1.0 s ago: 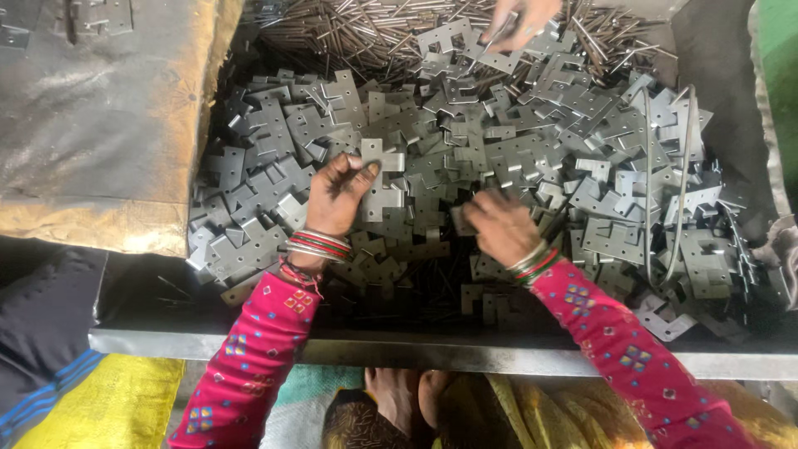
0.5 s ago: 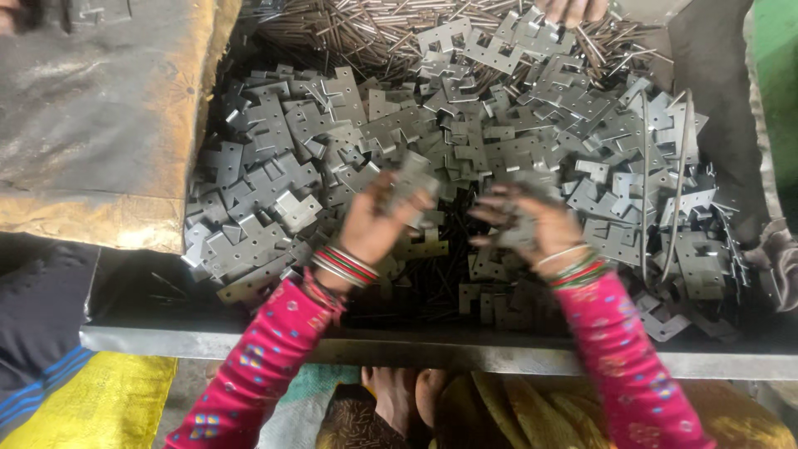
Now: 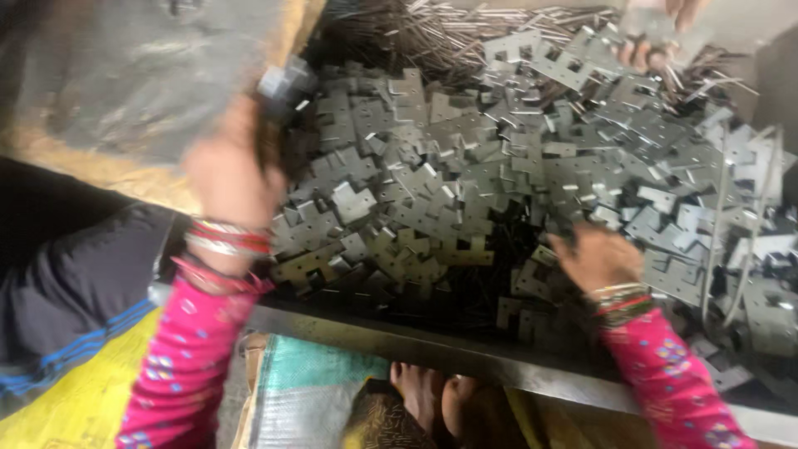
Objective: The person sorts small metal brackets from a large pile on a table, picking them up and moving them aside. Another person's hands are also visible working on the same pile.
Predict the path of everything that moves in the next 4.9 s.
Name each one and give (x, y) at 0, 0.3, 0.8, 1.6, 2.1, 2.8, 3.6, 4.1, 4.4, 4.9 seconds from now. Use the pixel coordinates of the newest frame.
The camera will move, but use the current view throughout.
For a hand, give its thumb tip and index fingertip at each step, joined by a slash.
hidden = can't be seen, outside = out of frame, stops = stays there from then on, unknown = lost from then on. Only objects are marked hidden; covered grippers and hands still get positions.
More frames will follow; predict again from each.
notched steel hinge bracket: (284, 87) (169, 92) (187, 96) (187, 96) (187, 96) hidden hidden hidden hidden hidden
notched steel hinge bracket: (624, 240) (648, 236) (691, 229) (467, 199) (455, 187) (422, 156) (143, 105) stops
notched steel hinge bracket: hidden hidden hidden hidden hidden hidden (611, 219) (505, 200) (450, 190) (443, 190)
left hand: (262, 138)/(259, 116) (190, 114)/(163, 87) (477, 249)/(485, 238) (467, 201)/(462, 203) (455, 185)/(450, 168) (394, 188)/(391, 161) (459, 250)/(463, 229) (463, 240)/(459, 223) (434, 193)/(439, 189) (430, 182)/(439, 179)
right hand: (547, 239)/(573, 235) (562, 240)/(589, 236) (764, 211)/(699, 207) (514, 236)/(523, 220) (508, 239)/(520, 226) (505, 223)/(507, 203) (631, 211)/(628, 204) (493, 301)/(503, 286) (494, 304)/(504, 290) (493, 309)/(503, 296)

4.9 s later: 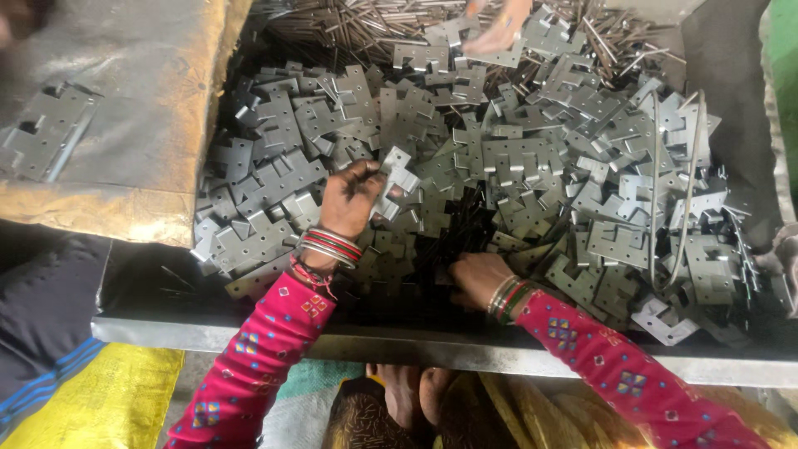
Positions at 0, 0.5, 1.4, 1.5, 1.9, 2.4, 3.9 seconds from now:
notched steel hinge bracket: (394, 183) (387, 170) (382, 190) (331, 159) (50, 83) (57, 124) (57, 124)
notched steel hinge bracket: hidden hidden hidden hidden hidden (462, 261) (394, 195)
left hand: (379, 176)/(389, 172) (370, 165)/(377, 160) (363, 226)/(365, 194) (313, 203)/(309, 168) (27, 115)/(15, 90) (327, 236)/(331, 220) (365, 218)/(374, 187)
right hand: (461, 295)/(469, 281) (484, 248)/(488, 239) (455, 270)/(456, 248) (466, 282)/(467, 252) (484, 279)/(468, 253) (475, 265)/(477, 245) (455, 278)/(450, 271)

